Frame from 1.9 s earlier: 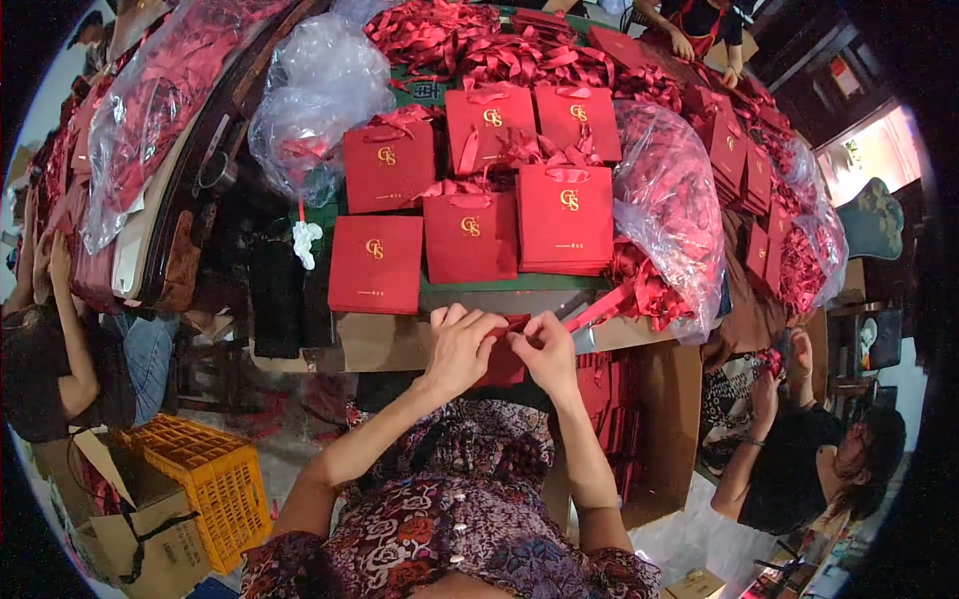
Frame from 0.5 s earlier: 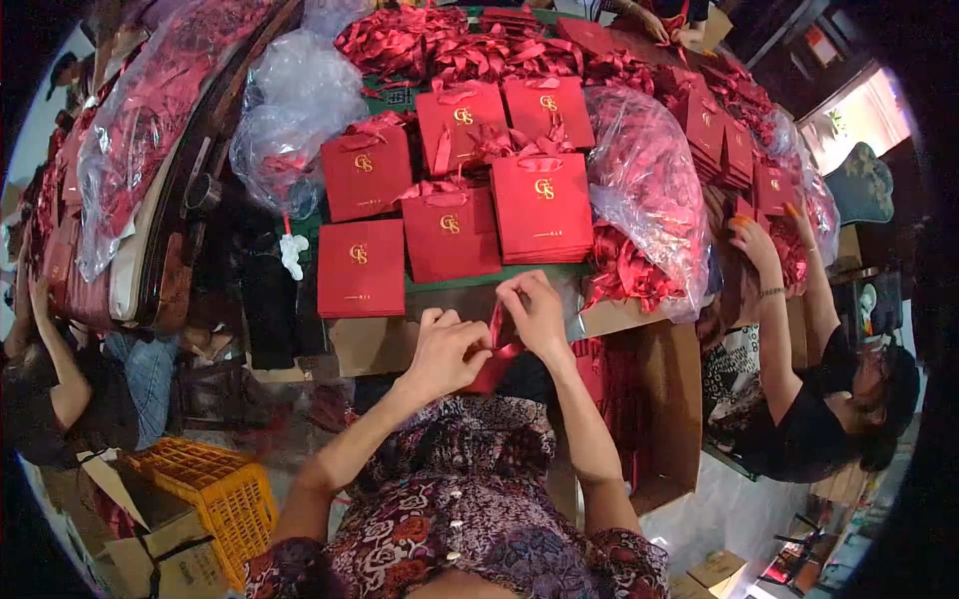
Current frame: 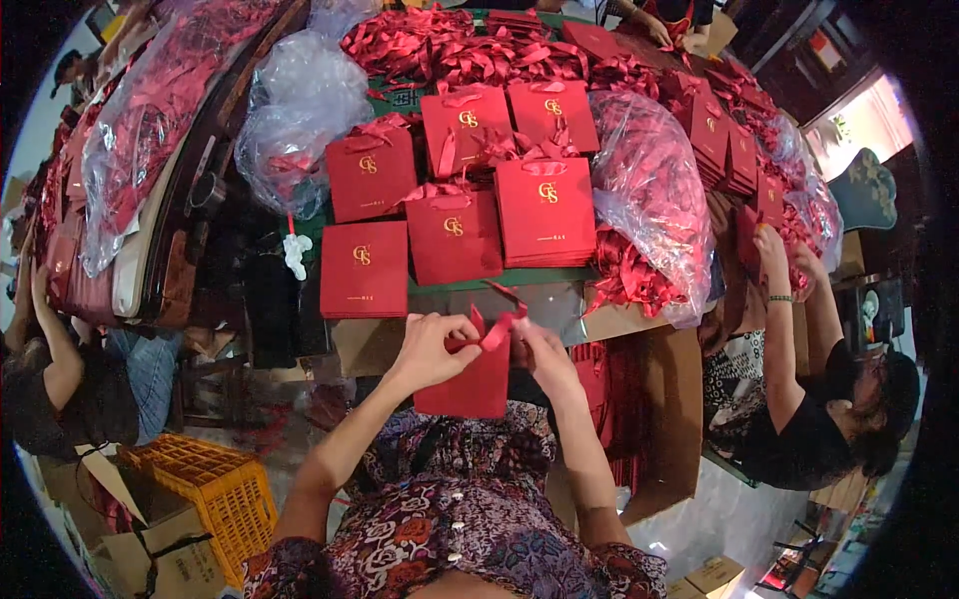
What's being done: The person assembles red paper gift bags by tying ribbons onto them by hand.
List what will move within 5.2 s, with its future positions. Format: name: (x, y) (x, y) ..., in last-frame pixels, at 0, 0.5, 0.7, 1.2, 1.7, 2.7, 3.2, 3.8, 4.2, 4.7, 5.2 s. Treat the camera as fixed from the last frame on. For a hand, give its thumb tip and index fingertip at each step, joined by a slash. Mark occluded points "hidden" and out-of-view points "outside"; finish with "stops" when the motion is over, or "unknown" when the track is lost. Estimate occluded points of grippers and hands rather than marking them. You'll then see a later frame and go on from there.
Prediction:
red paper gift bag with gold logo: (463, 376) (459, 382) (461, 383) (448, 398) (473, 349) (480, 349) (482, 351) (480, 353) (482, 353) (488, 359) (492, 361)
red satin ribbon: (499, 328) (493, 341) (495, 340) (523, 336) (509, 308) (520, 312) (527, 316) stops
left hand: (477, 350)/(469, 339) (476, 361)/(467, 352) (477, 364)/(469, 354) (467, 372)/(461, 362) (470, 312)/(473, 301) (456, 361)/(446, 338) (461, 337)/(457, 310) (460, 336)/(459, 317) (456, 330)/(458, 322) stops
right hand: (525, 319)/(511, 326) (520, 318)/(508, 342) (509, 325)/(493, 344) (605, 288)/(589, 275) (504, 338)/(500, 319) (481, 328)/(485, 323) (481, 331)/(486, 325) (479, 329)/(485, 324) (477, 335)/(484, 330) (481, 342)/(486, 336) (483, 345)/(486, 337)

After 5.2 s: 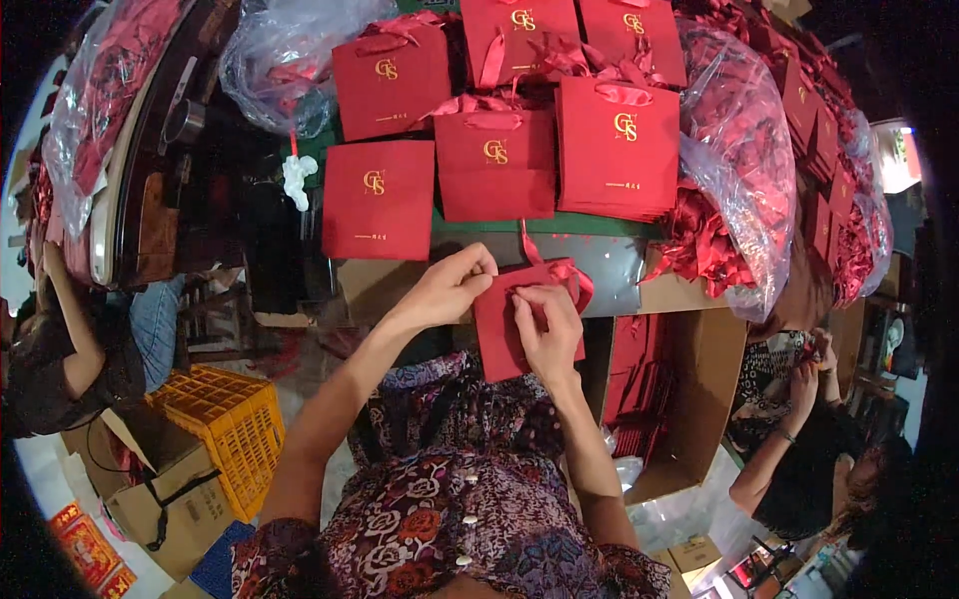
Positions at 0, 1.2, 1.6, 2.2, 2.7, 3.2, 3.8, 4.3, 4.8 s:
red satin ribbon: (574, 280) (578, 269) (585, 280) (528, 322) (526, 322) (525, 325) (524, 332) (532, 337) (560, 327)
left hand: (487, 280)/(487, 276) (496, 282)/(495, 272) (499, 287)/(497, 275) (503, 311)/(508, 303) (491, 283)/(485, 278) (507, 273)/(493, 265) (514, 268)/(511, 267) (524, 281)/(522, 278) (502, 324)/(498, 286)
right hand: (518, 301)/(523, 293) (513, 295)/(523, 284) (519, 296)/(527, 285) (528, 290)/(525, 287) (551, 245)/(551, 245) (529, 245)/(543, 244) (533, 263)/(530, 259) (537, 276)/(531, 274) (595, 258)/(589, 261)

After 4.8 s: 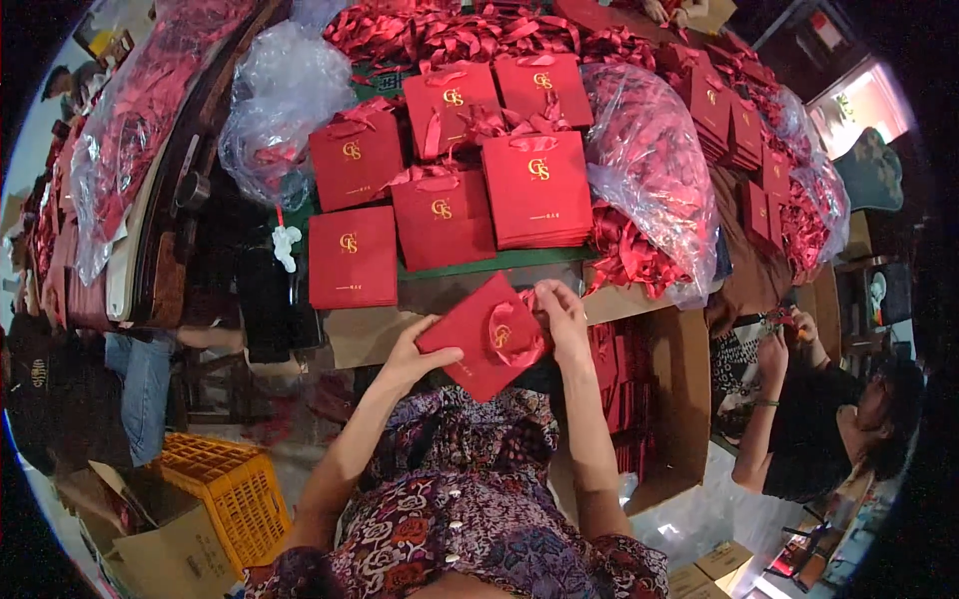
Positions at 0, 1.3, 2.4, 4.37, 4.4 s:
red satin ribbon: (517, 350) (475, 274) (480, 283) (471, 266) (470, 267)
red satin ribbon: hidden (600, 282) (561, 303) (513, 313) (512, 314)
left hand: (464, 354)/(458, 323) (489, 385)/(486, 328) (474, 329)/(479, 309) (477, 302)/(470, 287) (479, 299)/(473, 283)
right hand: (537, 286)/(533, 289) (581, 305)/(584, 302) (498, 323)/(511, 324) (523, 325)/(527, 325) (521, 323)/(524, 325)

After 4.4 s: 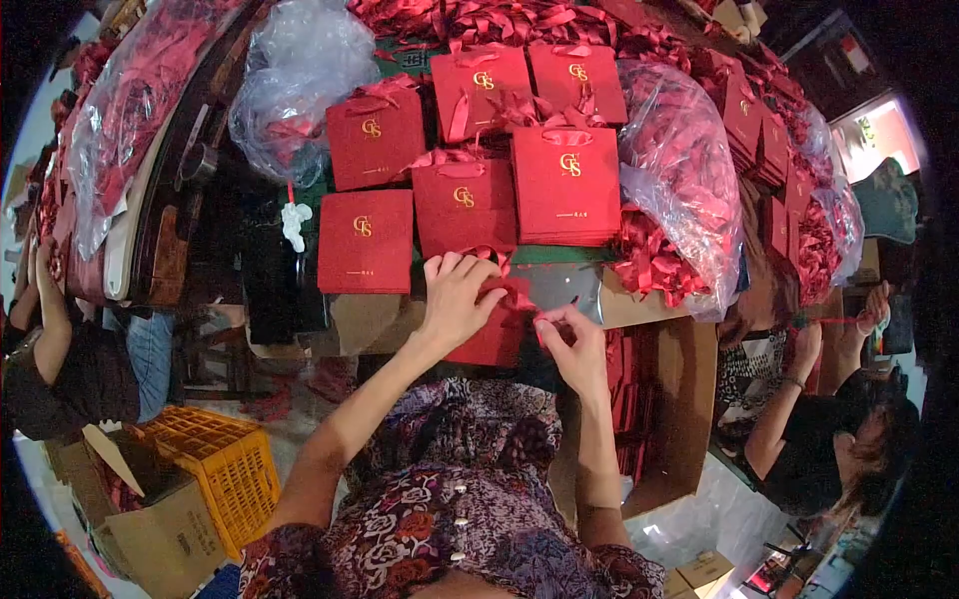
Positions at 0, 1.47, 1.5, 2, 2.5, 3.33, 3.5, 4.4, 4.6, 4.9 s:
red paper gift bag with gold logo: (484, 322) (483, 321) (484, 322) (484, 327) (483, 336) (484, 346) (484, 348) (488, 352) stops
red satin ribbon: (493, 259) (497, 264) (498, 264) (503, 267) (512, 272) (501, 275) (500, 279) (501, 280) (502, 280) (509, 275)
red satin ribbon: (532, 311) (534, 297) (534, 297) (544, 298) (544, 307) (555, 319) (501, 330) (490, 333) (488, 342) (489, 344)
left hand: (499, 293)/(495, 276) (455, 335)/(449, 314) (455, 338)/(449, 317) (465, 301)/(468, 275) (469, 304)/(472, 293) (474, 315)/(470, 307) (476, 322)/(472, 310) (473, 301)/(461, 297) (483, 294)/(465, 286) (484, 294)/(471, 291)
right hand: (540, 322)/(542, 324) (493, 325)/(498, 317) (492, 322)/(497, 315) (491, 305)/(500, 303) (486, 310)/(497, 311) (488, 320)/(495, 304) (495, 318)/(499, 312) (540, 284)/(543, 284) (533, 289)/(547, 294) (528, 296)/(540, 296)

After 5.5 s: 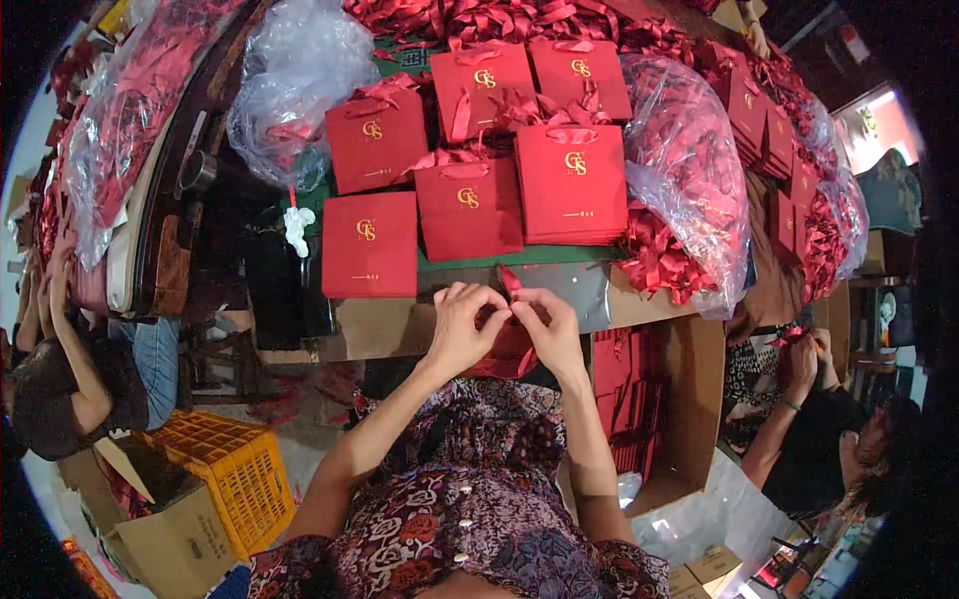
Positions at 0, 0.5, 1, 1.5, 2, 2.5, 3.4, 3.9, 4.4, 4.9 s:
red paper gift bag with gold logo: (501, 344) (504, 324) (503, 374) (451, 228) (472, 212) (472, 210) (469, 218) stops
red paper gift bag with gold logo: (369, 244) (369, 244) (369, 244) (369, 244) (369, 244) (369, 244) (360, 245) (460, 328) (479, 331) (488, 330)
red satin ribbon: (509, 280) (525, 289) (550, 304) (448, 153) (461, 148) (455, 154) stops
red satin ribbon: (518, 364) (514, 353) (559, 310) (450, 178) (474, 171) (464, 174) (464, 182) stops
red satin ribbon: hidden hidden hidden hidden hidden hidden hidden (634, 267) (600, 289) (576, 312)
left hand: (507, 313)/(498, 310) (497, 322)/(484, 290) (490, 390)/(485, 345) (429, 247)/(415, 218) (461, 235)/(413, 197) (437, 250)/(414, 206) (340, 270)/(307, 257) (406, 340)/(400, 329) (451, 351)/(435, 322) (495, 318)/(498, 280)
right hand: (518, 304)/(516, 295) (553, 291)/(547, 289) (575, 273)/(572, 272) (553, 296)/(551, 288) (498, 303)/(501, 272) (466, 280)/(472, 239) (554, 302)/(556, 295) (611, 280)/(622, 266) (550, 322)/(556, 317) (493, 375)/(498, 367)

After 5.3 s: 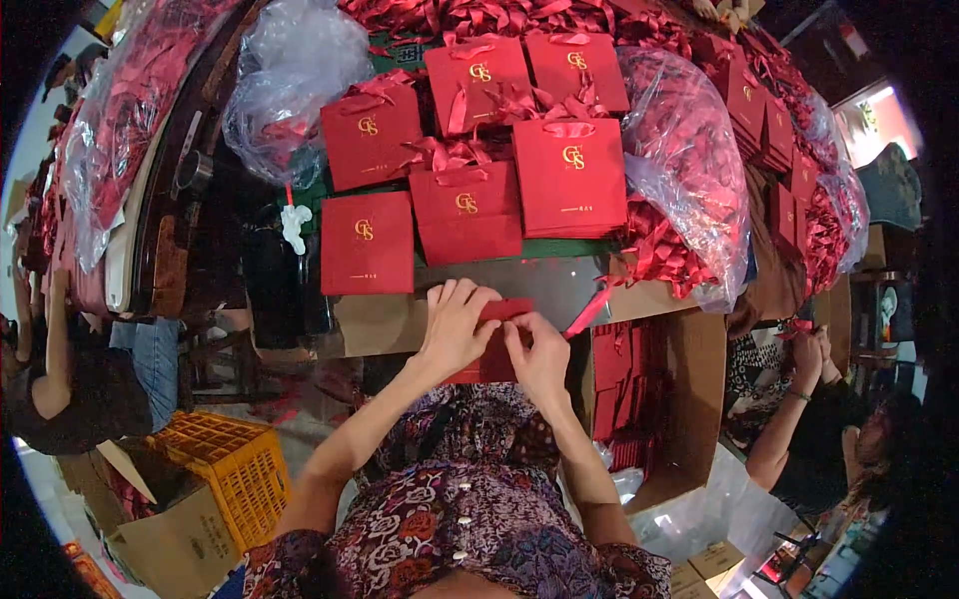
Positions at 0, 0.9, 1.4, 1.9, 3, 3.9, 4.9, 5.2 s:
red paper gift bag with gold logo: (490, 340) (482, 346) (478, 347) (485, 348) (472, 324) stops
red satin ribbon: (586, 313) (588, 311) (589, 311) (589, 310) (517, 305) (506, 310) (538, 288) (539, 288)
left hand: (493, 322)/(494, 299) (488, 325)/(498, 315) (484, 325)/(487, 308) (495, 342)/(494, 334) (488, 297)/(482, 284) (469, 344)/(471, 343) (456, 339)/(446, 323) (462, 312)/(453, 278)
right hand: (510, 325)/(517, 325) (506, 321)/(517, 322) (503, 321)/(509, 313) (512, 332)/(511, 328) (530, 324)/(534, 316) (526, 307)/(542, 294) (482, 298)/(488, 293) (489, 301)/(497, 297)

